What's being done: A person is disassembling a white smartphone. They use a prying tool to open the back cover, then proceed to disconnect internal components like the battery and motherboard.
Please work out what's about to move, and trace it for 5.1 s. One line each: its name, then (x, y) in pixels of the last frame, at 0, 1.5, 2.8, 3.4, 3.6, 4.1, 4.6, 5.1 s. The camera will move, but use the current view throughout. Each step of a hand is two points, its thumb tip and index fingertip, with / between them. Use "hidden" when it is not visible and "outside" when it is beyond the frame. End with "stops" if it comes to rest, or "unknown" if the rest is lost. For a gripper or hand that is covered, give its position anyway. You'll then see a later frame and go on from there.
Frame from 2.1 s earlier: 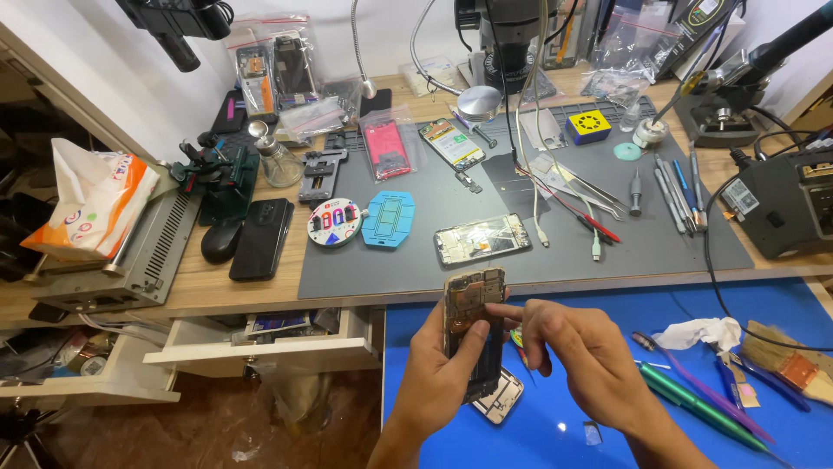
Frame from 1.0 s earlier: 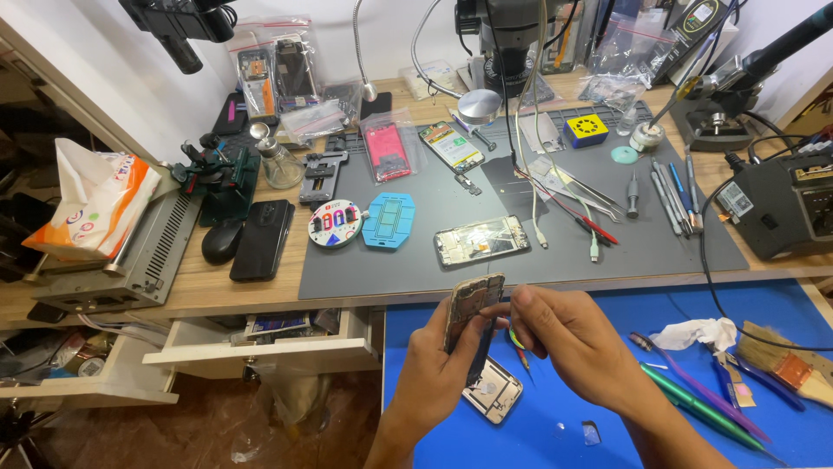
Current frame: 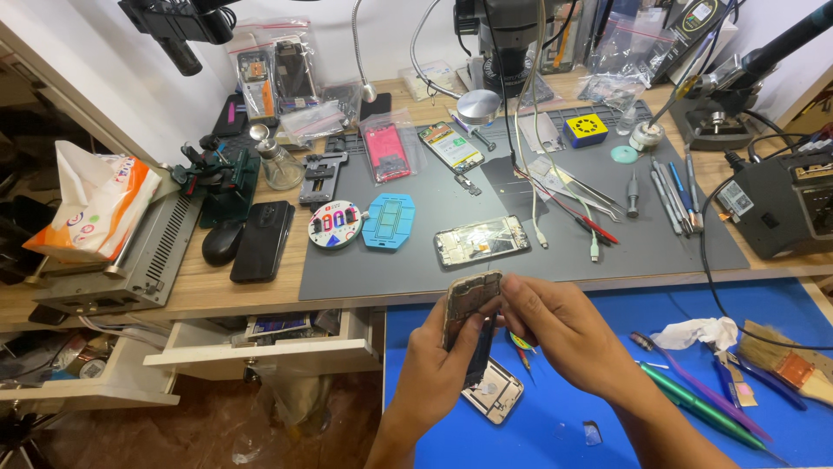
white smartphone with back removed: (472, 323) (457, 322) (451, 326) (449, 327) (448, 327) (445, 328) (441, 329) (454, 324)
left hand: (478, 316)/(487, 293) (460, 305)/(462, 277) (439, 301)/(444, 280) (439, 300)/(441, 282) (438, 298)/(437, 280) (432, 302)/(429, 280) (428, 306)/(425, 284) (428, 305)/(433, 279)
right hand: (509, 278)/(533, 331) (475, 358)/(472, 355) (467, 360)/(466, 357) (468, 364)/(467, 359) (471, 361)/(465, 356) (498, 341)/(468, 339) (495, 346)/(468, 341) (491, 355)/(475, 340)

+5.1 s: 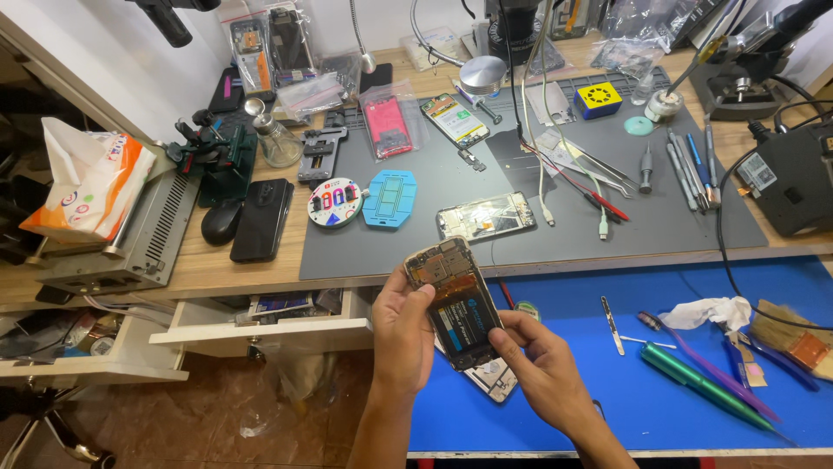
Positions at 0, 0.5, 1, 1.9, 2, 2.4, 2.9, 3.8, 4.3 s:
white smartphone with back removed: (456, 304) (454, 304) (455, 303) (448, 304) (448, 304) (447, 305) (445, 306) (443, 278) (407, 270)
left hand: (429, 284)/(434, 258) (432, 280)/(434, 256) (436, 278)/(424, 243) (428, 281)/(418, 247) (428, 282)/(418, 250) (428, 282)/(417, 254) (426, 286)/(413, 259) (431, 272)/(463, 247) (370, 257)/(420, 244)
right hand: (494, 335)/(478, 319) (493, 333)/(477, 320) (494, 332)/(478, 317) (488, 334)/(472, 319) (488, 335)/(472, 320) (487, 337)/(473, 322) (484, 337)/(469, 321) (510, 286)/(484, 296) (551, 224)/(552, 217)

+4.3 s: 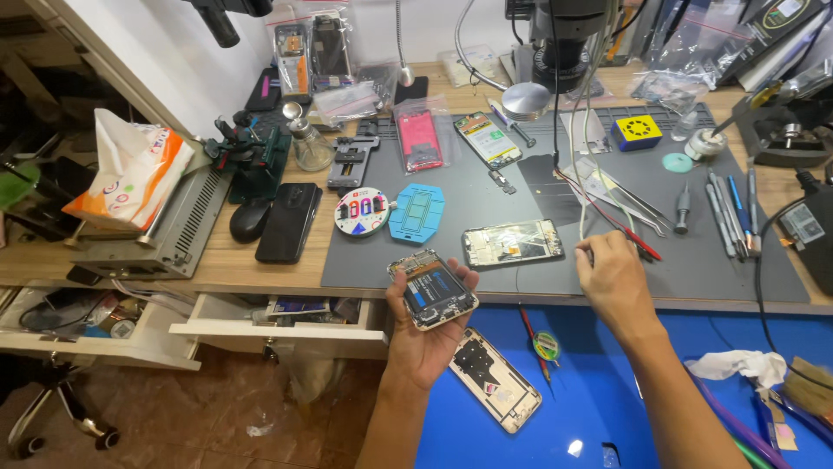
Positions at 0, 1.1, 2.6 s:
white smartphone with back removed: (433, 289) (527, 211) (569, 183)
white charging cable: (582, 208) (712, 214) (736, 212)
left hand: (399, 273)/(448, 264) (501, 186)/(545, 178) (616, 212)/(574, 156)
right hand: (580, 255)/(582, 248) (630, 292)/(632, 275) (633, 263)/(644, 258)

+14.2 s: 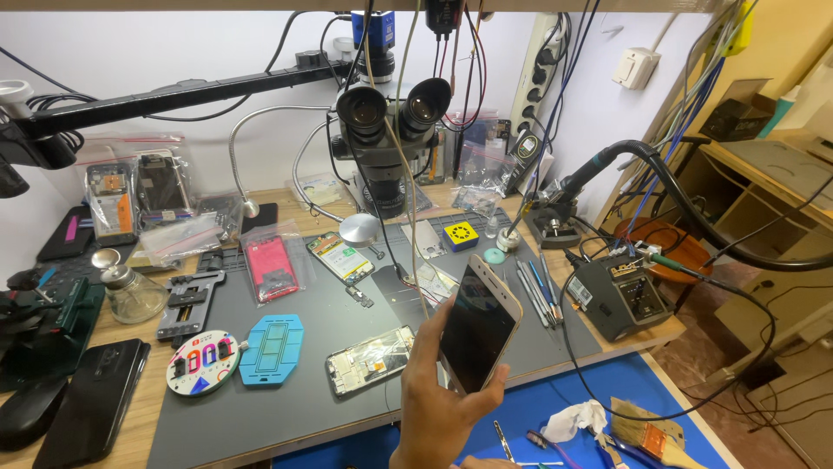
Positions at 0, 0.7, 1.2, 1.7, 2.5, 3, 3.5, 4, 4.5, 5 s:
white smartphone with back removed: (478, 326) (479, 328) (475, 331) (475, 325) (445, 292) (432, 291) (433, 290) (433, 286) (438, 293) (443, 296)
white charging cable: (414, 254) (415, 260) (415, 256) (413, 245) (413, 239) (409, 236) (413, 230) (417, 221) (414, 225) (412, 229)
left hand: (504, 371)/(453, 299) (502, 372)/(450, 302) (500, 375)/(446, 304) (498, 371)/(444, 299) (472, 325)/(436, 282) (453, 320)/(421, 273) (454, 324)/(423, 269) (456, 324)/(426, 274) (461, 329)/(429, 273) (465, 330)/(432, 271)

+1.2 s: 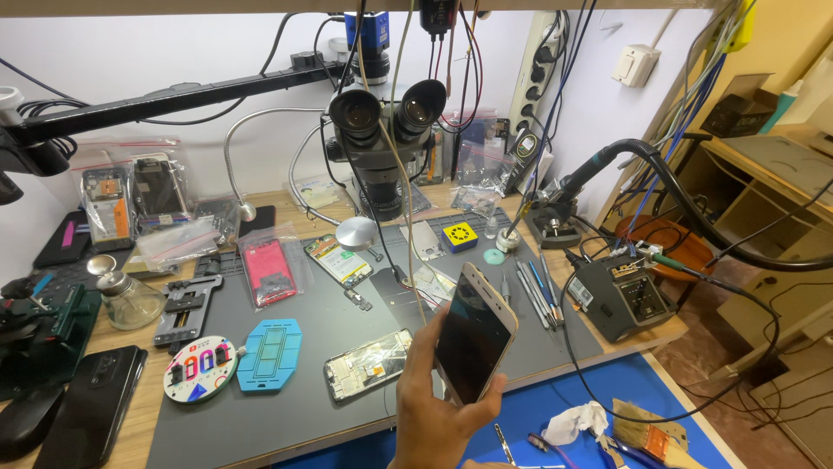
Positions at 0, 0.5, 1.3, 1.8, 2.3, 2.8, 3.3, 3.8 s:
white smartphone with back removed: (474, 336) (474, 330) (443, 296) (430, 294) (431, 293) (431, 290) (436, 297) (440, 300)
white charging cable: (411, 261) (409, 249) (410, 243) (406, 239) (409, 233) (414, 224) (410, 229) (408, 233)
left hand: (499, 381)/(444, 308) (498, 377)/(442, 304) (471, 330)/(433, 286) (451, 324)/(419, 276) (452, 328)/(420, 273) (454, 329)/(424, 278) (459, 334)/(427, 277) (463, 335)/(429, 275)

